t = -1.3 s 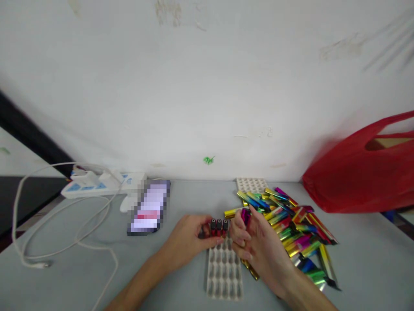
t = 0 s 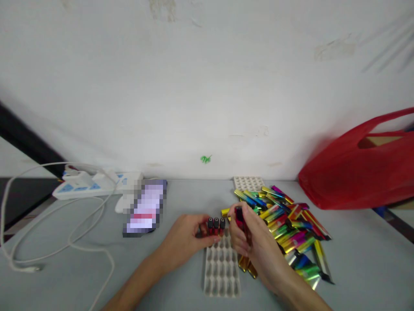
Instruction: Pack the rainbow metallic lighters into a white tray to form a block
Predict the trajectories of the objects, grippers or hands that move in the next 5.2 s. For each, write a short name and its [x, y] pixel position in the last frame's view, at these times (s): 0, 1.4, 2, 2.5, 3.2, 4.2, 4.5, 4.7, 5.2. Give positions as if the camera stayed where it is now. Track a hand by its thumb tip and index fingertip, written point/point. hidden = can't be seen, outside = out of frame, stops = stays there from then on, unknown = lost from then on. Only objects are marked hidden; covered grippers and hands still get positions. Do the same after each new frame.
white slotted plastic tray: [222, 267] [222, 266] [222, 263] [222, 263] [221, 261] stops
magenta and gold metallic lighter: [240, 219] [223, 227] stops
magenta and gold metallic lighter: [281, 194] [281, 194] [281, 194] [278, 184] [243, 214] [243, 223] [243, 219] [243, 216] [245, 215]
right hand: [241, 204]/[230, 218] [230, 215]/[225, 219] [281, 185]/[284, 190] [270, 174]/[280, 180] [239, 196]/[248, 222] [238, 212]/[247, 234] [244, 203]/[246, 229] [248, 199]/[241, 226] [251, 197]/[245, 224]

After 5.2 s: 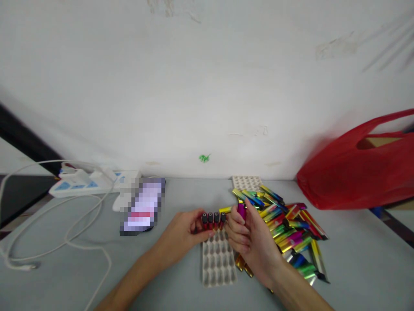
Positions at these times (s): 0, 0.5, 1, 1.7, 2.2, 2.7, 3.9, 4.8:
magenta and gold metallic lighter: [242, 215] [243, 220] [243, 220] [235, 211] [228, 216] [227, 221] stops
red and gold metallic lighter: [242, 256] [242, 256] [242, 256] [242, 256] [242, 256] [242, 256] [242, 252] [248, 210]
right hand: [249, 198]/[243, 224] [241, 205]/[248, 231] [239, 205]/[243, 229] [232, 203]/[227, 203] [225, 210]/[223, 212] [225, 213]/[222, 220] [243, 261]/[241, 251] [249, 196]/[243, 206]

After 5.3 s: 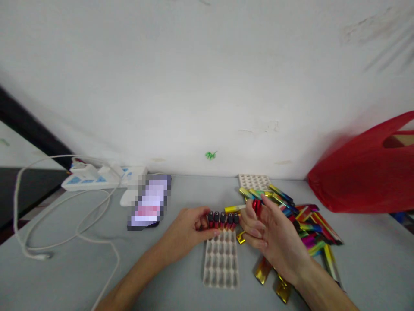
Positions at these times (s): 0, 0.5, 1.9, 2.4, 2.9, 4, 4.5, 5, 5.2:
white slotted plastic tray: [221, 257] [222, 254] [223, 255] [223, 255] [223, 255] [223, 255] [226, 258] [229, 261] [229, 261]
magenta and gold metallic lighter: [229, 223] [229, 223] [229, 223] [229, 223] [229, 223] [229, 223] [226, 224] [224, 225] [219, 230]
magenta and gold metallic lighter: [235, 224] [235, 224] [235, 224] [235, 224] [235, 224] [235, 224] [232, 223] [229, 223] [223, 225]
red and gold metallic lighter: [256, 210] [256, 219] [257, 219] [257, 219] [257, 217] [258, 217] [253, 223] [248, 229] [245, 235]
right hand: [258, 196]/[255, 218] [248, 208]/[262, 231] [252, 203]/[258, 231] [250, 203]/[258, 230] [251, 201]/[259, 227] [254, 198]/[254, 225] unknown

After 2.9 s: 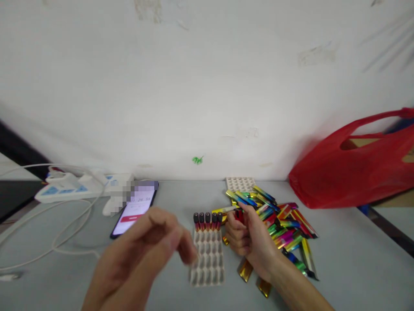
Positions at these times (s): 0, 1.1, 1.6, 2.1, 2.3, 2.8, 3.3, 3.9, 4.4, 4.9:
white slotted plastic tray: [207, 257] [207, 257] [211, 260] [215, 263] [215, 263] [213, 264] [203, 248] [216, 249] stops
magenta and gold metallic lighter: [213, 222] [213, 222] [211, 225] [209, 227] [203, 232] [195, 237] [180, 229] [192, 231] stops
magenta and gold metallic lighter: [219, 222] [219, 222] [216, 223] [213, 225] [207, 228] [199, 231] [184, 223] [196, 224] stops
red and gold metallic lighter: [239, 218] [241, 217] [237, 223] [233, 230] [229, 235] [239, 219] [237, 215] [221, 222] [211, 225] [205, 228]
left hand: [174, 231]/[181, 247] [184, 221]/[195, 215] [185, 227]/[200, 222] [188, 251]/[207, 223] [194, 272]/[209, 222] [195, 288]/[208, 235] [180, 264]/[188, 234] [199, 272]/[201, 238] [199, 271]/[201, 238] [197, 270]/[197, 242]

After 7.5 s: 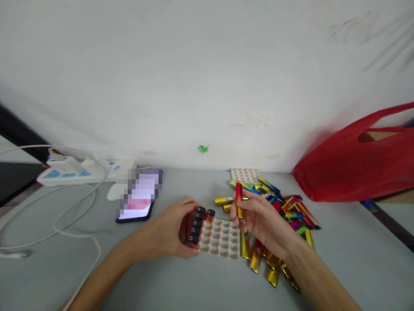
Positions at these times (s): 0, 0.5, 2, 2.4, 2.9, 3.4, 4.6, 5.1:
red and gold metallic lighter: [239, 200] [236, 207] [243, 210] [241, 212] [237, 209] [220, 223] [209, 223] [209, 223]
right hand: [236, 203]/[237, 203] [236, 200]/[231, 213] [241, 194]/[247, 223] [237, 197]/[245, 222] [237, 192]/[233, 218] [222, 213]/[215, 218] [230, 211]/[226, 204] [230, 208]/[226, 208]

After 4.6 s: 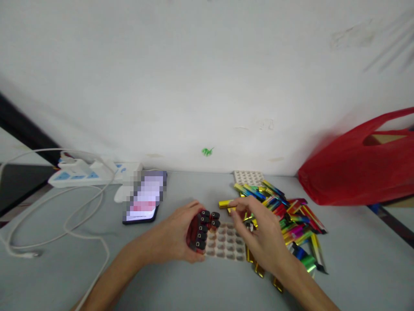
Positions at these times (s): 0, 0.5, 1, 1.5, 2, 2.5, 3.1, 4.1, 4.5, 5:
white slotted plastic tray: [222, 241] [222, 241] [222, 243] [221, 243] [216, 230] [221, 227] stops
magenta and gold metallic lighter: [204, 220] [204, 220] [204, 220] [204, 220] [197, 215] [204, 212] stops
magenta and gold metallic lighter: [206, 213] [206, 213] [206, 213] [206, 213] [198, 208] [204, 205] stops
red and gold metallic lighter: [215, 216] [215, 216] [215, 216] [215, 216] [207, 209] [213, 206] stops
red and gold metallic lighter: [215, 225] [215, 225] [215, 225] [215, 225] [206, 216] [213, 213] stops
red and gold metallic lighter: [234, 211] [237, 210] [238, 210] [239, 203] [253, 187] [250, 211] [242, 211] [245, 216] [245, 216] [243, 219]
left hand: [203, 261]/[206, 228] [204, 262]/[205, 229] [203, 262]/[206, 229] [204, 261]/[208, 228] [197, 248]/[199, 222] [207, 246]/[212, 212] [207, 248]/[212, 213] [207, 252]/[209, 219] [207, 250]/[211, 218] [207, 248]/[209, 221]
right hand: [235, 213]/[231, 207] [235, 211]/[230, 211] [236, 214]/[231, 211] [235, 205]/[236, 206] [261, 182]/[254, 181] [240, 215]/[239, 211] [237, 200]/[234, 209] [240, 204]/[249, 229] [242, 199]/[247, 229] [237, 205]/[242, 231]

